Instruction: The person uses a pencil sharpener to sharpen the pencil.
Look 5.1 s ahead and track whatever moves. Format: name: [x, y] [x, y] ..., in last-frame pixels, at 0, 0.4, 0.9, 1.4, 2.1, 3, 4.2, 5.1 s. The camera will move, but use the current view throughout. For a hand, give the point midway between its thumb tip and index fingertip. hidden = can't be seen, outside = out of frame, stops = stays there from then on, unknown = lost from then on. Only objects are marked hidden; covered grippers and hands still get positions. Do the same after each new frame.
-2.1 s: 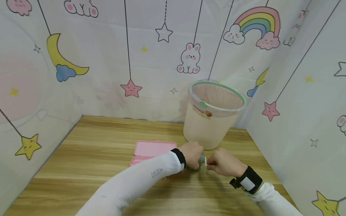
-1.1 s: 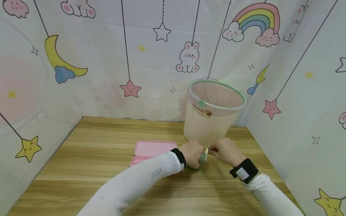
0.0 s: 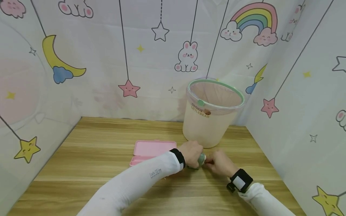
left hand: [193, 159] [193, 159] [193, 159] [193, 159] [193, 159] [193, 158] [196, 159] [176, 154]
right hand: [200, 165] [203, 168] [204, 167] [205, 158] [203, 151] [201, 163] [196, 158] [190, 155]

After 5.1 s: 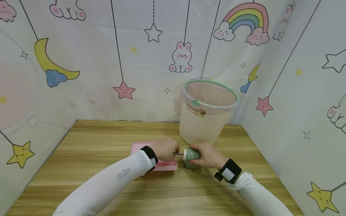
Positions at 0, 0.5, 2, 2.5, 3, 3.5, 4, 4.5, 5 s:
black pencil: [176, 153] [178, 154] [177, 154] [177, 154] [176, 155] [175, 154] [169, 150] [163, 147] [163, 140]

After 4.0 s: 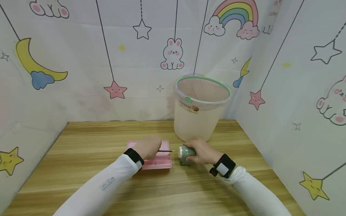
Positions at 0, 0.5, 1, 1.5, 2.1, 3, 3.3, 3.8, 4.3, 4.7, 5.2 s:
black pencil: [164, 149] [157, 145] [158, 138] [159, 132] [161, 138] [145, 150] [146, 154] [147, 158] [149, 159] [151, 158] hidden
right hand: [182, 152] [182, 151] [181, 151] [181, 151] [181, 151] [177, 150] [166, 166] [165, 173] [166, 173] [168, 163] [180, 150]

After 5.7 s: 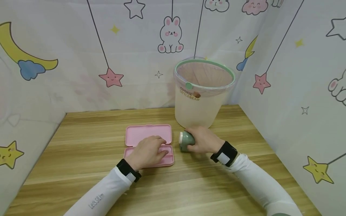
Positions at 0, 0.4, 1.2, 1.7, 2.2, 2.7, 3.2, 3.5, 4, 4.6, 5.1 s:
green hand-crank pencil sharpener: [187, 140] [186, 130] [183, 122] [178, 122] [172, 120] [169, 121] [168, 123] [168, 125] [168, 128] [158, 126] [162, 128]
clear shavings drawer: hidden hidden hidden hidden hidden hidden hidden [174, 134] [179, 133] [187, 118] [196, 101]
left hand: [164, 146] [172, 139] [177, 133] [179, 129] [172, 123] [166, 121] [169, 122] [170, 126] [170, 131] [161, 127] [165, 130]
right hand: [183, 139] [182, 129] [178, 123] [174, 126] [173, 121] [174, 122] [171, 127] [170, 133] [172, 135] [189, 120] [198, 101]

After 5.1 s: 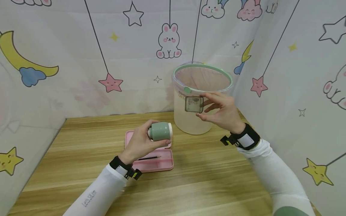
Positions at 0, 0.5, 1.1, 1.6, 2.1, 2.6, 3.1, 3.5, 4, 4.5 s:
green hand-crank pencil sharpener: [161, 131] [164, 135] [166, 137] [167, 137] [165, 134] [157, 126] [155, 126] [160, 131] [169, 136] [175, 139]
clear shavings drawer: [194, 104] [212, 74] [206, 73] [206, 75] [206, 76] [195, 98] [179, 128] [174, 137] [177, 143] hidden
left hand: [164, 133] [167, 137] [168, 139] [168, 138] [166, 135] [159, 127] [158, 127] [163, 132] [172, 138] [177, 141]
right hand: [196, 104] [210, 76] [205, 74] [204, 73] [203, 78] [194, 102] [179, 129] [174, 137] [173, 143] [176, 145]

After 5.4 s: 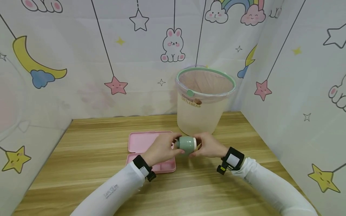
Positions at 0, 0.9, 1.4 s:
green hand-crank pencil sharpener: [186, 145] [190, 151] [194, 150]
left hand: [181, 145] [183, 151] [184, 150]

